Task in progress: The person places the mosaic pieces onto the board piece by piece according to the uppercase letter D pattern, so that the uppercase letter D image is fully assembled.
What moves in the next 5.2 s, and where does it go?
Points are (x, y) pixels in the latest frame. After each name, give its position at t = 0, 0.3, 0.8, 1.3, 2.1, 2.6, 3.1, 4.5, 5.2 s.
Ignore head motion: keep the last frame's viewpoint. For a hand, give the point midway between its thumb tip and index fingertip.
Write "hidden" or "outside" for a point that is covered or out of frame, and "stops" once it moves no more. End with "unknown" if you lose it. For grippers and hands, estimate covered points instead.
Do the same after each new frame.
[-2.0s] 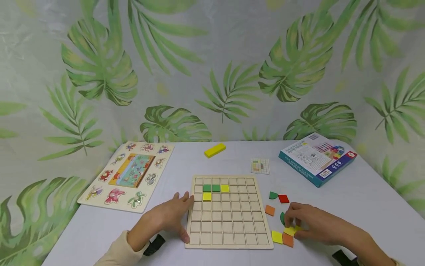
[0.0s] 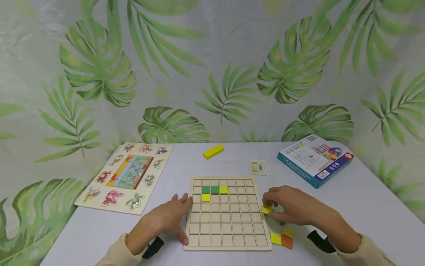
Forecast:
yellow square tile: (267, 210) (257, 206) (242, 202) (221, 203) (205, 207) (205, 207) (205, 207) (206, 202) (206, 202)
right hand: (268, 212) (259, 208) (244, 205) (224, 205) (209, 207) (209, 208) (210, 207) (260, 223) (274, 237)

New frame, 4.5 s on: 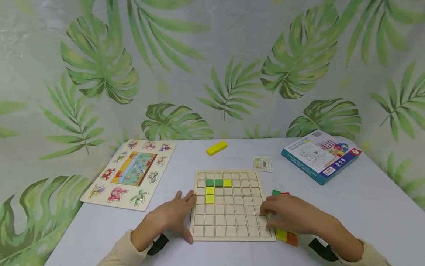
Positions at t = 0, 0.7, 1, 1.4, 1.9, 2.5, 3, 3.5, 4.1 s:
yellow square tile: (281, 234) (281, 234) (281, 233) (281, 233) (275, 225) (240, 217) (215, 211) (209, 209) (209, 209)
right hand: (264, 221) (278, 235) (278, 236) (278, 235) (273, 228) (240, 219) (217, 211) stops

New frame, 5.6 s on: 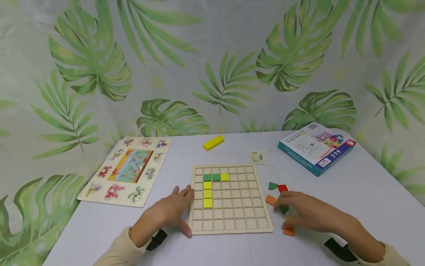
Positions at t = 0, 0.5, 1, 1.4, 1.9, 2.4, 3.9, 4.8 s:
orange square tile: (289, 231) (289, 231) (289, 231) (285, 224) (261, 214) (233, 212) (208, 213) (208, 214)
right hand: (278, 220) (288, 232) (290, 231) (286, 225) (263, 215) (238, 212) (214, 212) (215, 212)

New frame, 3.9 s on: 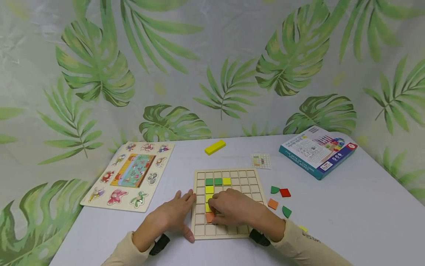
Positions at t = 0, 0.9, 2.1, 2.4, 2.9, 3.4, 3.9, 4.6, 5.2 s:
orange square tile: (273, 204) (273, 204) (273, 204) (273, 204) (272, 203) (269, 199) (250, 200) (220, 215) (221, 217)
right hand: (216, 216) (217, 216) (275, 206) (278, 209) (274, 207) (271, 200) (252, 201) (224, 215) (224, 216)

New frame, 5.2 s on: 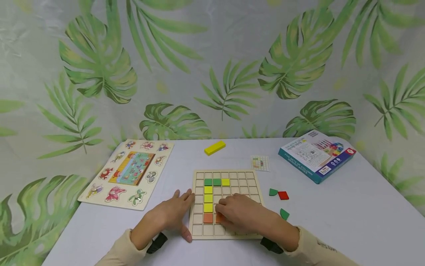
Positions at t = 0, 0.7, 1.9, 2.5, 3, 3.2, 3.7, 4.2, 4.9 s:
yellow quarter-circle tile: (298, 233) (298, 233) (298, 233) (298, 233) (298, 233) (298, 233) (295, 231) (285, 216) (257, 210)
right hand: (223, 217) (220, 219) (224, 220) (258, 199) (278, 207) (289, 225) (295, 234) (283, 219) (254, 209)

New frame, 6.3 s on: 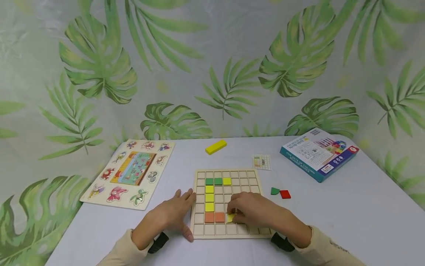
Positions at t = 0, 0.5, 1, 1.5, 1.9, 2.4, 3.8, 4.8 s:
right hand: (232, 218) (234, 217) (231, 214) (230, 218) (229, 219) (232, 217) (286, 196) (288, 215)

